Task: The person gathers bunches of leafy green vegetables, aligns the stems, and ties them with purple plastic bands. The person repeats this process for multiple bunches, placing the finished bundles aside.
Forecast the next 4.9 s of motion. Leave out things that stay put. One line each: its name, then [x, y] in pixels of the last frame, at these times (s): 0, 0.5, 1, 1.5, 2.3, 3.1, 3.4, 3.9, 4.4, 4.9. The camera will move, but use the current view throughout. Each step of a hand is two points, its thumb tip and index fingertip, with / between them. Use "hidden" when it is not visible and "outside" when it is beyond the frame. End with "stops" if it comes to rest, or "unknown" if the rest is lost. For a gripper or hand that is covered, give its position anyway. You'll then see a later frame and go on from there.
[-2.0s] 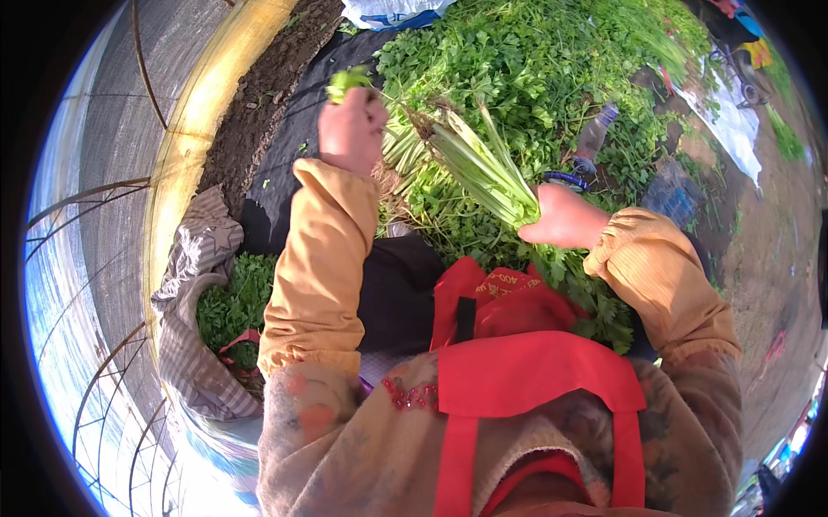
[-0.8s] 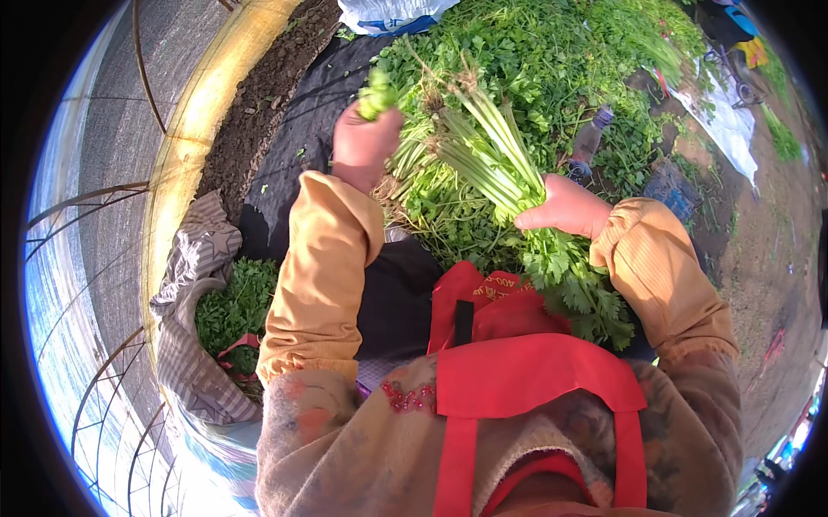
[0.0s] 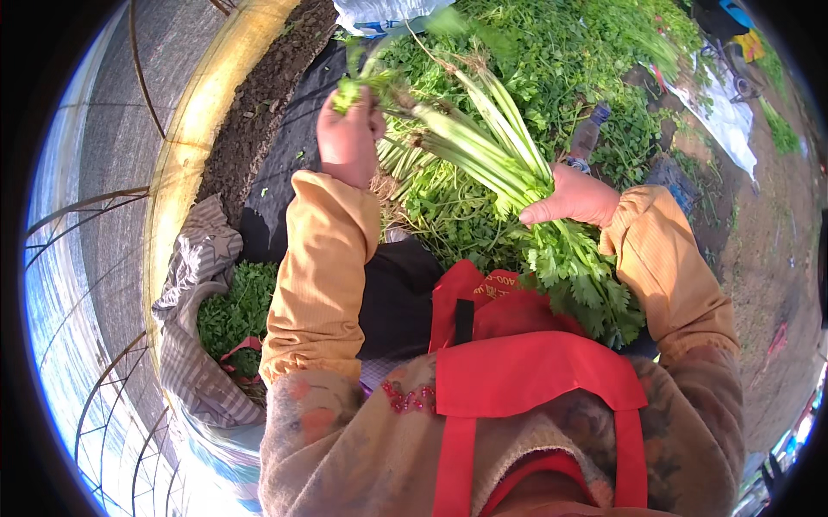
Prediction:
celery bunch with roots: [520, 184] [521, 166] [529, 193] [517, 177] [519, 172] [526, 168] [532, 165] [551, 141] [544, 146] [542, 146]
leafy celery sprig: [356, 88] [492, 157] [409, 123] [344, 103] [383, 66] [394, 61] [346, 92] hidden hidden hidden
left hand: [363, 92]/[365, 91] [483, 160]/[495, 140] [490, 187]/[502, 177] [361, 107]/[364, 114] [431, 98]/[425, 99] [452, 109]/[452, 105] [404, 86]/[416, 84] [483, 129]/[486, 125] [475, 115]/[475, 124] [403, 87]/[407, 94]
right hand: [522, 215]/[502, 185] [517, 208]/[511, 184] [518, 227]/[516, 216] [523, 215]/[504, 190] [525, 215]/[509, 191] [531, 209]/[517, 186] [534, 205]/[521, 181] [550, 171]/[530, 158] [547, 177]/[525, 167] [542, 176]/[529, 180]

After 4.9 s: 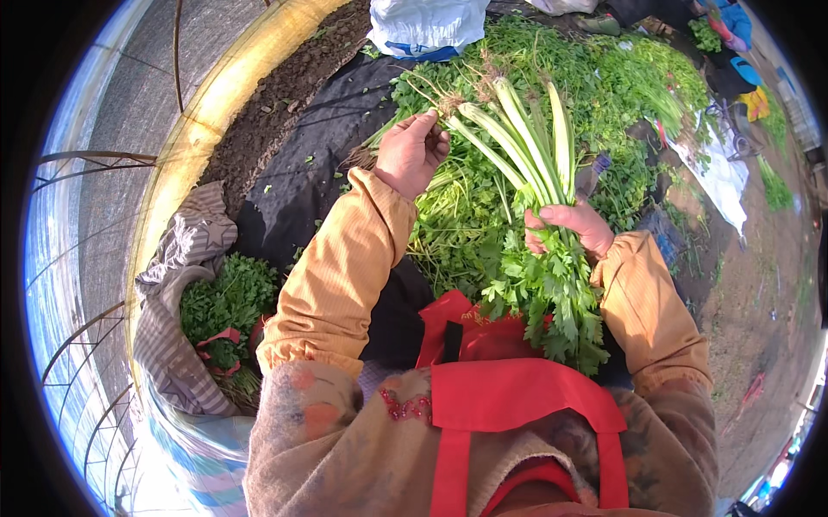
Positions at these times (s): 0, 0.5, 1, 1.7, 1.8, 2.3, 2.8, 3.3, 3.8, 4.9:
celery bunch with roots: [546, 185] [536, 195] [506, 200] [507, 216] [504, 217] [521, 211] [521, 214] [666, 177] [630, 212] [619, 225]
left hand: [428, 111]/[430, 118] [445, 111]/[484, 128] [501, 130]/[503, 120] [526, 167]/[535, 158] [521, 156]/[529, 154] [507, 131]/[534, 135] [492, 120]/[523, 139] [514, 249]/[502, 218] [516, 256]/[506, 232] [406, 211]/[401, 208]
right hand: [542, 212]/[530, 214] [524, 232]/[514, 214] [494, 237]/[489, 212] [503, 208]/[490, 204] [501, 212]/[487, 200] [507, 227]/[487, 234] [506, 225]/[495, 228] [689, 136]/[681, 136] [620, 206]/[623, 203] [529, 270]/[528, 255]

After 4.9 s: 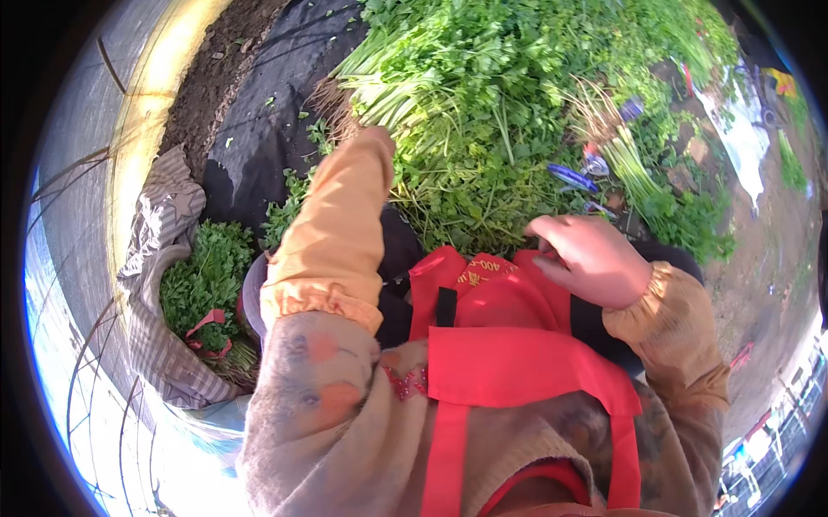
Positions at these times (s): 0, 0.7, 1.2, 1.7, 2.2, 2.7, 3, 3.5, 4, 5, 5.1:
celery bunch with roots: hidden [398, 60] [388, 27] [419, 86] [431, 63] [404, 15] outside [450, 90] [527, 200] [517, 153] [516, 152]
left hand: [387, 149]/[381, 145] [356, 92]/[354, 79] [366, 51]/[360, 40] [403, 127]/[384, 111] [396, 108]/[390, 101] [410, 50]/[410, 60] [390, 45]/[381, 46] [456, 113]/[462, 132] [336, 83]/[412, 116] [502, 71]/[496, 73] [520, 86]/[512, 86]
right hand: [542, 262]/[543, 240] [557, 245]/[549, 213] [559, 245]/[551, 210] [559, 247]/[550, 211] [563, 257]/[563, 227] [568, 266]/[574, 239] [552, 277]/[549, 247] [561, 211]/[573, 151] [490, 207]/[476, 171] [540, 125]/[519, 117] [535, 132]/[513, 119]

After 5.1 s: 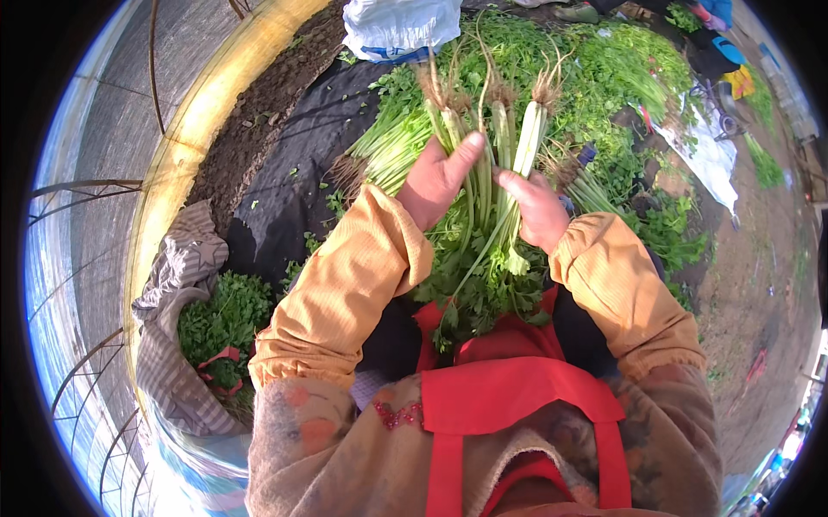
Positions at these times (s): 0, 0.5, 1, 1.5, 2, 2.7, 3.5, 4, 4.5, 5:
celery bunch with roots: [486, 187] [456, 194] [285, 131] [415, 175] [484, 198] [502, 210] [507, 205] [507, 208] [484, 192] [484, 200]
left hand: [479, 138]/[479, 143] [417, 113]/[420, 116] [301, 116]/[275, 123] [396, 112]/[414, 99] [496, 164]/[502, 148] [476, 142]/[485, 152] [507, 213]/[515, 199] [506, 162]/[497, 152] [477, 131]/[490, 130] [442, 109]/[461, 118]
right hand: [497, 171]/[483, 167] [506, 151]/[496, 149] [467, 87]/[468, 77] [424, 204]/[415, 178] [498, 166]/[486, 170] [528, 145]/[521, 156] [490, 178]/[492, 172] [489, 170]/[493, 169] [482, 190]/[479, 181] [479, 242]/[470, 231]

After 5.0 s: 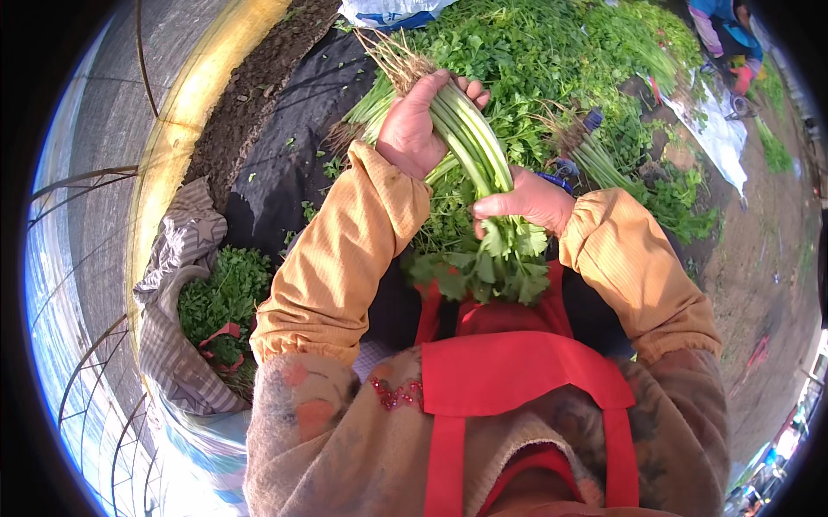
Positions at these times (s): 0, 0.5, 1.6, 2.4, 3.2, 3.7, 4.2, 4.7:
celery bunch with roots: [483, 162] [520, 140] [516, 152] [523, 149] [523, 142] [522, 144] [508, 154] [520, 158]
left hand: [437, 67]/[458, 76] [481, 101]/[481, 111] [463, 103]/[474, 96] [472, 124]/[481, 109] [471, 113]/[468, 111] [370, 73]/[375, 72] [452, 131]/[456, 102] [350, 89]/[347, 93]
right hand: [477, 205]/[468, 194] [519, 160]/[513, 168] [520, 147]/[498, 164] [512, 139]/[500, 147] [509, 142]/[501, 136] [512, 154]/[510, 161] [499, 179]/[500, 175] [519, 181]/[515, 179]

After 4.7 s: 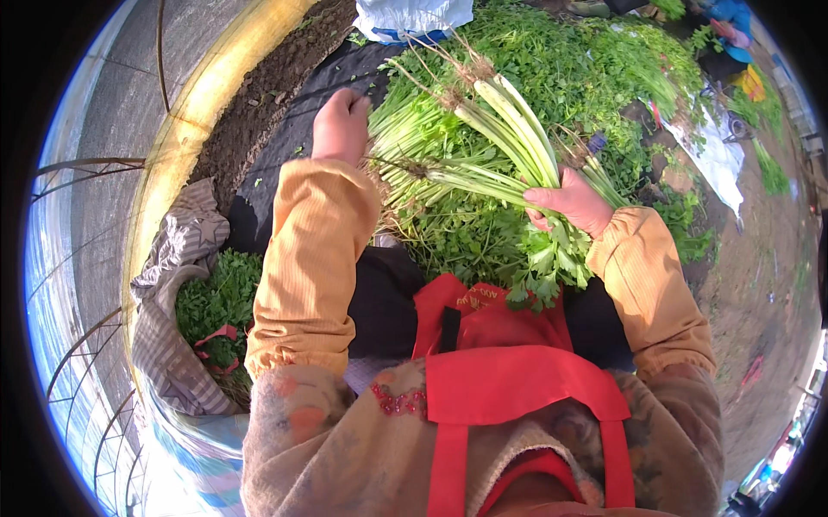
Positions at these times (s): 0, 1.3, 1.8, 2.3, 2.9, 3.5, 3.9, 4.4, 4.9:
celery bunch with roots: [530, 174] [525, 154] [489, 147] [479, 160] [485, 172] [493, 181] stops
left hand: [369, 100]/[366, 104] [446, 121]/[449, 163] [438, 76]/[452, 69] [450, 82]/[458, 76] [441, 78]/[451, 88] [495, 112]/[497, 107] [491, 114]/[501, 99] [492, 121]/[498, 105] [495, 120]/[505, 109]
right hand: [529, 196]/[524, 194] [514, 164]/[504, 155] [498, 166]/[491, 169] [485, 176]/[485, 182] [510, 151]/[502, 156] [495, 154]/[493, 153] [508, 147]/[493, 158] [506, 146]/[495, 163] [519, 139]/[495, 152]

